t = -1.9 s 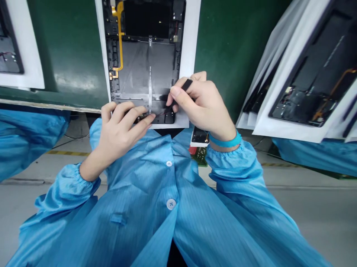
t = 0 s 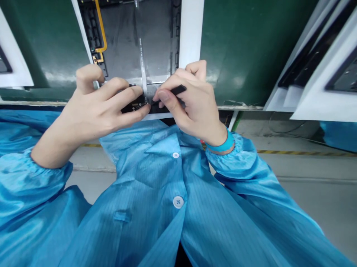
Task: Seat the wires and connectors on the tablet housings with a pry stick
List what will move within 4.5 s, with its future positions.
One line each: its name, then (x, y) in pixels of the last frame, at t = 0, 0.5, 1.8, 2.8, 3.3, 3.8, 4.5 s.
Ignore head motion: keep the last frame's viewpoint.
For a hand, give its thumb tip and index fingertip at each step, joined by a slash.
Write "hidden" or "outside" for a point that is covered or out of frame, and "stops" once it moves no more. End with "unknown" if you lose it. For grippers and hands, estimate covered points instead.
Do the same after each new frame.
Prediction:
black pry stick: (169, 94) (167, 96) (195, 82) (227, 56) (220, 65) (253, 52) (273, 50)
black tablet housing on white sheet: (134, 45) (134, 45) (134, 45) (128, 37) outside outside outside
left hand: (135, 107)/(147, 106) (137, 111)/(144, 108) (147, 116)/(150, 102) (105, 110)/(116, 121) outside unknown
right hand: (155, 93)/(153, 105) (154, 100)/(154, 107) (185, 75)/(173, 94) (251, 18)/(201, 70) (223, 35)/(190, 76) (271, 12)/(207, 81) (279, 29)/(239, 63)

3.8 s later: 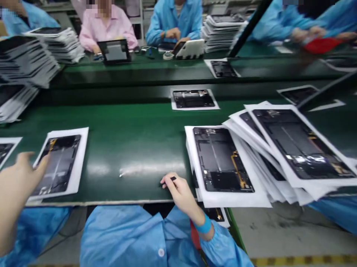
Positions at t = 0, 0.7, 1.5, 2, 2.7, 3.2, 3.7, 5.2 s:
black pry stick: (169, 181) (177, 179) (179, 176) (166, 181) (159, 179) (156, 176) (161, 181) (157, 184)
black tablet housing on white sheet: (194, 98) (190, 98) (152, 124) (134, 170) (134, 164) (135, 163) (137, 164) (137, 164)
left hand: (72, 148)/(62, 154) (182, 92)/(179, 88) (134, 128)/(132, 131) (118, 189)/(117, 172) (145, 192)/(146, 183) (146, 193)/(147, 186) (144, 193)/(150, 187) (147, 193)/(146, 191)
right hand: (164, 176)/(161, 188) (173, 175)/(170, 182) (179, 170)/(168, 180) (163, 177)/(160, 180) (154, 176)/(153, 180) (149, 172)/(152, 180) (157, 178)/(156, 184) (152, 182)/(150, 187)

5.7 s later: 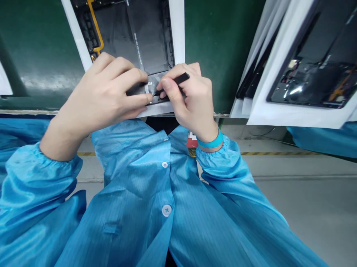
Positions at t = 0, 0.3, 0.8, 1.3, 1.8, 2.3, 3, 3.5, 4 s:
black pry stick: (172, 85) (169, 79) (190, 64) (188, 76) (174, 83) (174, 75) (184, 64) (195, 67) hidden
left hand: (149, 103)/(144, 101) (143, 105)/(150, 96) (142, 106)/(153, 95) (142, 105)/(155, 95) (145, 106)/(148, 101) (143, 104)/(150, 96) (144, 106)/(153, 96) (143, 105)/(152, 97) (53, 59)/(64, 14)
right hand: (162, 78)/(155, 94) (156, 72)/(155, 89) (183, 52)/(174, 78) (182, 63)/(170, 84) (167, 72)/(157, 89) (160, 67)/(159, 89) (175, 54)/(169, 78) (189, 55)/(176, 82) unknown

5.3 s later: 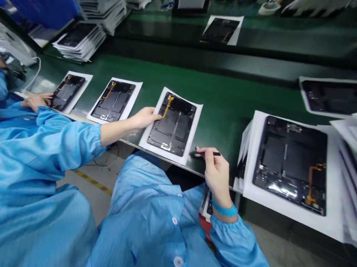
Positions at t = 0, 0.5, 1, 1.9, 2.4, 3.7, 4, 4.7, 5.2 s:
black pry stick: (206, 154) (211, 158) hidden hidden hidden (199, 138) (200, 139) (206, 146) (201, 147)
black tablet housing on white sheet: (172, 124) (127, 105) stops
black tablet housing on white sheet: (332, 98) (332, 98) (332, 98) (323, 81) hidden (182, 121) stops
right hand: (207, 147)/(195, 153) (214, 152)/(199, 159) (222, 157)/(211, 160) (208, 157)/(201, 159) (217, 157)/(205, 160) (194, 132)/(191, 143) (197, 132)/(192, 144) (205, 139)/(195, 146) (199, 143)/(194, 149)

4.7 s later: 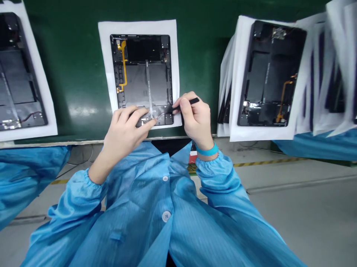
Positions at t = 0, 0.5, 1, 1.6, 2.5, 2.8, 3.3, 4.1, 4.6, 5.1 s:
black pry stick: (185, 105) (179, 109) (172, 114) (172, 114) (172, 115) (172, 114) (170, 114) (176, 108) (173, 112) (173, 111)
right hand: (182, 97)/(171, 110) (177, 106)/(170, 113) (169, 109)/(161, 119) (170, 110)/(160, 118) (168, 110)/(160, 117) (167, 110)/(161, 118) (164, 110)/(160, 119) (175, 103)/(166, 111) (167, 110)/(160, 117) (168, 106)/(163, 116)

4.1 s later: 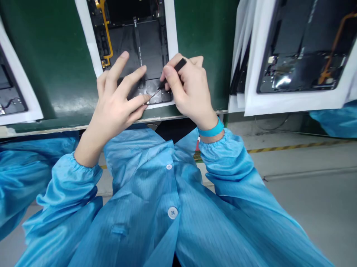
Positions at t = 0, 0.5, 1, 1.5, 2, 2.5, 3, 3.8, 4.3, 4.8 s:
black pry stick: (170, 76) (166, 83) (167, 82) (185, 68) (171, 82) stops
left hand: (141, 106)/(149, 100) (141, 106)/(152, 96) (143, 106)/(149, 103) (144, 106)/(154, 97) (143, 105)/(154, 96) (143, 105)/(148, 97) (150, 106)/(149, 97) unknown
right hand: (165, 65)/(160, 85) (156, 77)/(154, 93) (157, 73)/(157, 91) (176, 58)/(164, 80) (164, 74)/(159, 90) (160, 79)/(157, 93) (161, 78)/(158, 96) (161, 77)/(158, 93) stops

